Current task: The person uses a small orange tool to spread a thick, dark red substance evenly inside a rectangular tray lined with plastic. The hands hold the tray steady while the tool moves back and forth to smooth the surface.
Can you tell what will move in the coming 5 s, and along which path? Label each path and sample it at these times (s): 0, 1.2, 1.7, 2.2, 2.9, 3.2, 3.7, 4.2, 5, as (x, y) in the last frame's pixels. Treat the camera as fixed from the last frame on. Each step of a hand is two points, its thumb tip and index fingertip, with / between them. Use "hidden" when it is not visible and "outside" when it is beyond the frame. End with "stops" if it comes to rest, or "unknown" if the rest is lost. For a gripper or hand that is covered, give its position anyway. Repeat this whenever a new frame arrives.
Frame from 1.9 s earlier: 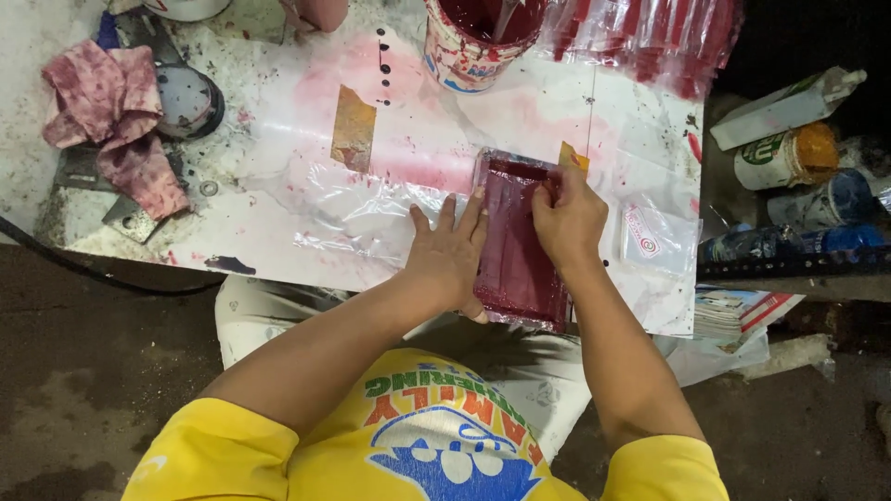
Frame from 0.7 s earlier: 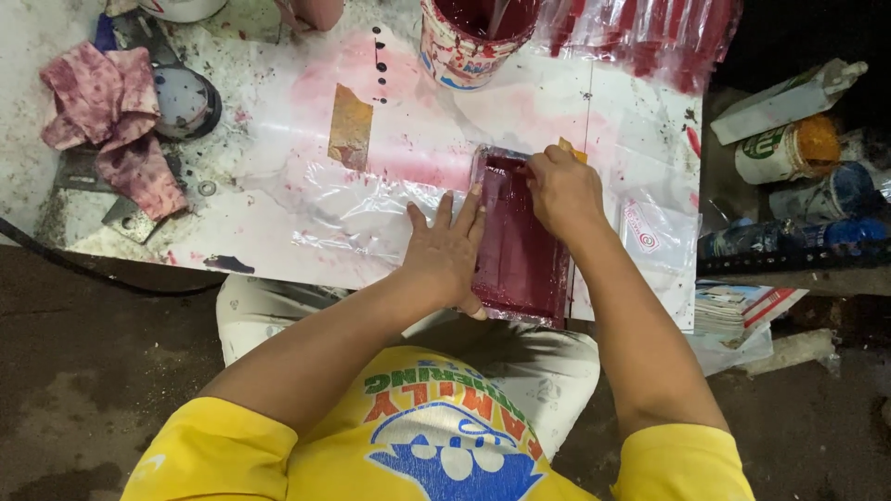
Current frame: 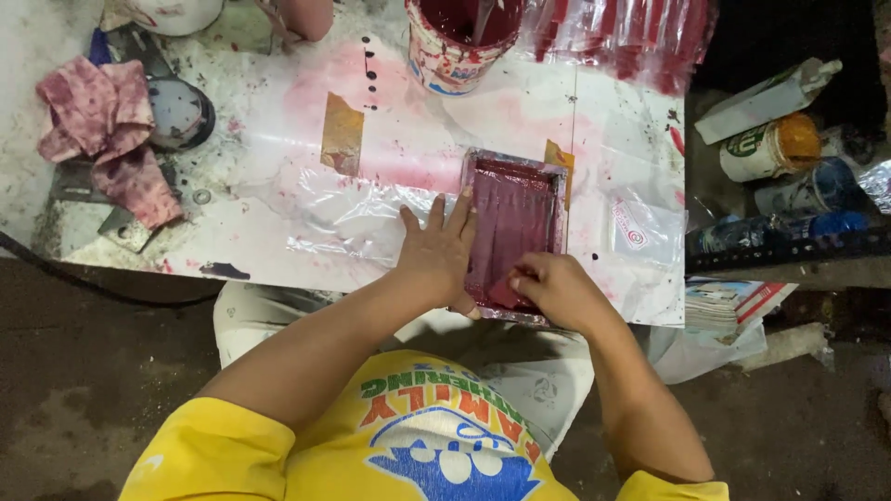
small ink-covered orange squeegee: (507, 289) (535, 185) (531, 181) (497, 168) (499, 291) (502, 291) (536, 193) (536, 188) (522, 240)
right hand: (515, 285)/(513, 278) (526, 192)/(535, 178) (527, 186)/(531, 172) (503, 166)/(506, 167) (498, 288)/(501, 293) (506, 284)/(509, 276) (529, 197)/(535, 182) (527, 192)/(534, 177) (521, 236)/(528, 242)

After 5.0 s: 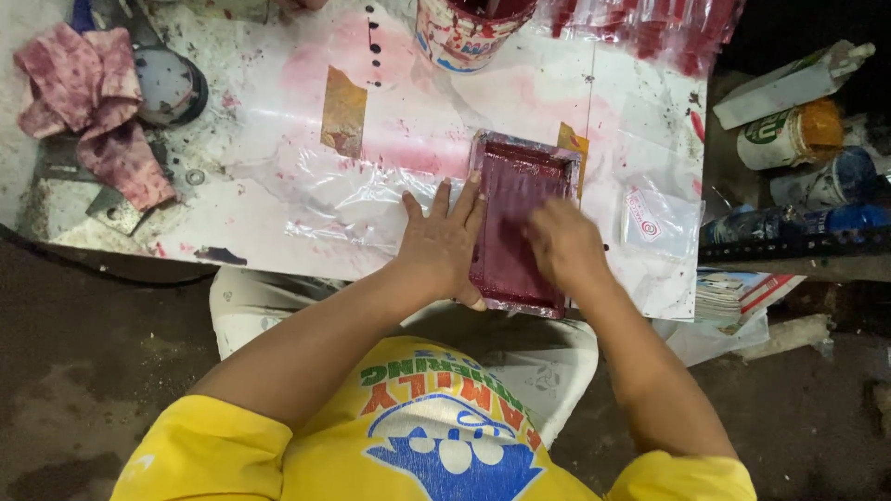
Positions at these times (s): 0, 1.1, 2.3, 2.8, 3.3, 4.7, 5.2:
small ink-covered orange squeegee: (530, 230) (515, 283) (536, 171) (527, 170) (541, 182) (536, 241) (543, 178)
right hand: (529, 225)/(536, 231) (519, 271)/(513, 263) (533, 174)/(538, 166) (530, 174)/(537, 166) (546, 176)/(550, 167) (539, 238)/(547, 233) (539, 183)/(549, 170)

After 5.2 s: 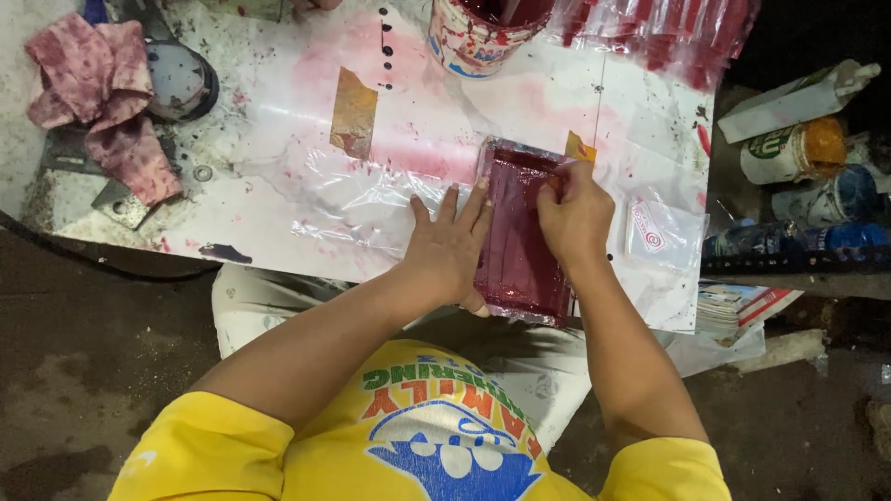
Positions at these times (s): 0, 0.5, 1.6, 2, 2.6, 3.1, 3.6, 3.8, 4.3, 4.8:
small ink-covered orange squeegee: (550, 185) (550, 180) (528, 261) (551, 190) (548, 183) (555, 170) (544, 169) (540, 171) (537, 174) (538, 193)
right hand: (546, 190)/(557, 177) (551, 177)/(550, 166) (541, 250)/(539, 230) (545, 194)/(555, 182) (540, 191)/(547, 178) (553, 180)/(555, 163) (547, 171)/(548, 170) (544, 177)/(547, 172) (541, 178)/(544, 178) (541, 197)/(544, 199)

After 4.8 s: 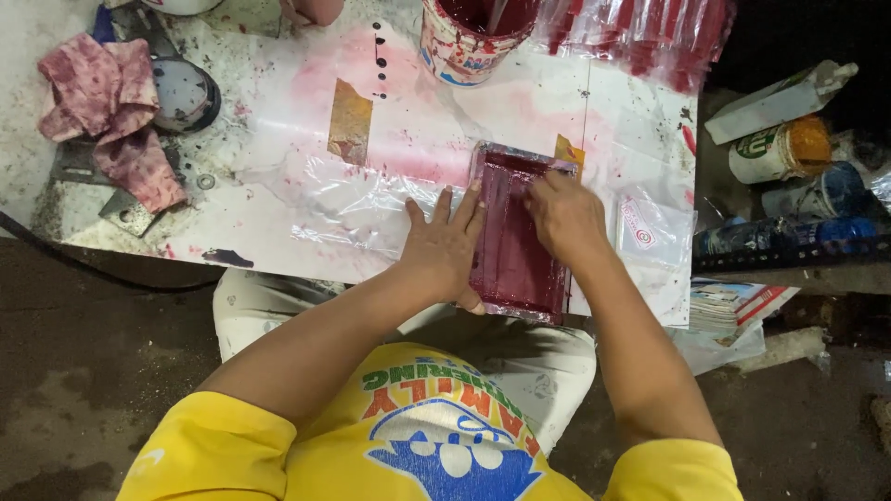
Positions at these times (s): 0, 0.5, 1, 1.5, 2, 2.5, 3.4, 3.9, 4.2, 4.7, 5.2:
small ink-covered orange squeegee: (529, 195) (520, 293) (540, 194) (542, 184) (544, 182) (525, 171) (535, 236) (543, 188) (542, 184) (549, 181) (531, 169)
right hand: (532, 198)/(535, 201) (520, 295)/(528, 289) (545, 187)/(549, 176) (533, 190)/(540, 181) (539, 185)/(547, 174) (525, 175)/(530, 173) (544, 225)/(544, 211) (535, 193)/(545, 181) (533, 190)/(541, 175) (548, 186)/(552, 167) (533, 170)/(535, 172)

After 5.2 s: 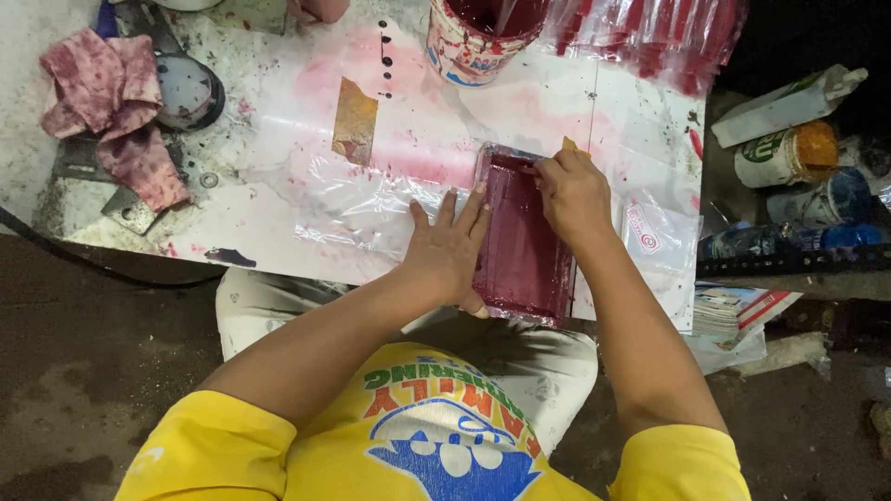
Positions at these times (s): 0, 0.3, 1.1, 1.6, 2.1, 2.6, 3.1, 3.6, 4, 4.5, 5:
small ink-covered orange squeegee: (536, 171) (534, 251) (520, 294) (542, 219) (552, 184) (546, 180) (549, 172) (525, 166) (518, 240) (517, 272) (548, 188)
right hand: (539, 172)/(541, 174) (538, 248)/(539, 250) (523, 296)/(534, 296) (554, 210)/(554, 196) (545, 189)/(553, 178) (540, 183)/(546, 173) (549, 181)/(550, 165) (527, 168)/(533, 167) (517, 239)/(523, 244) (523, 270)/(518, 250) (541, 192)/(552, 177)

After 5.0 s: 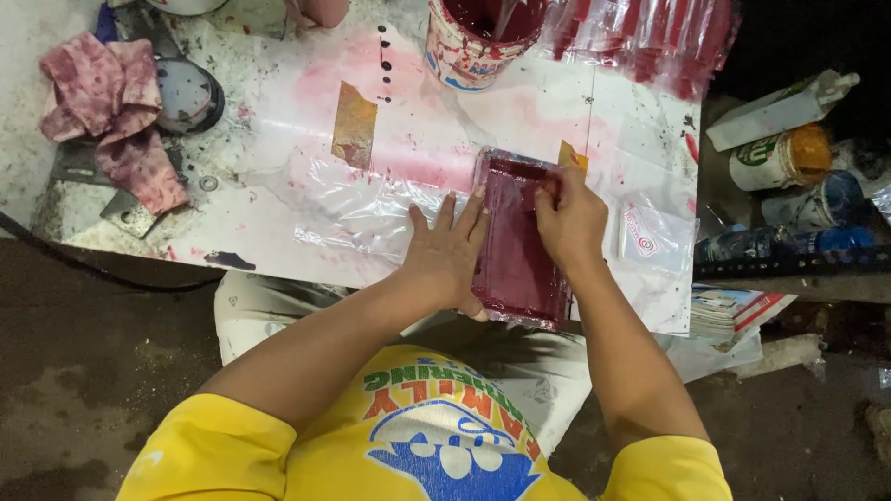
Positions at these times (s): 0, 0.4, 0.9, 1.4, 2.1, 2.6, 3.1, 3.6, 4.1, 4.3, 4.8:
small ink-covered orange squeegee: (547, 191) (547, 192) (538, 173) (536, 195) (515, 295) (561, 185) (547, 185) (548, 178) (533, 198) (527, 286) (523, 283)
right hand: (540, 194)/(551, 180) (539, 196)/(547, 181) (543, 176)/(540, 167) (529, 188)/(535, 195) (521, 284)/(525, 276) (559, 180)/(567, 175) (539, 189)/(548, 182) (547, 181)/(550, 167) (526, 196)/(537, 196) (524, 288)/(527, 292) (534, 265)/(531, 256)

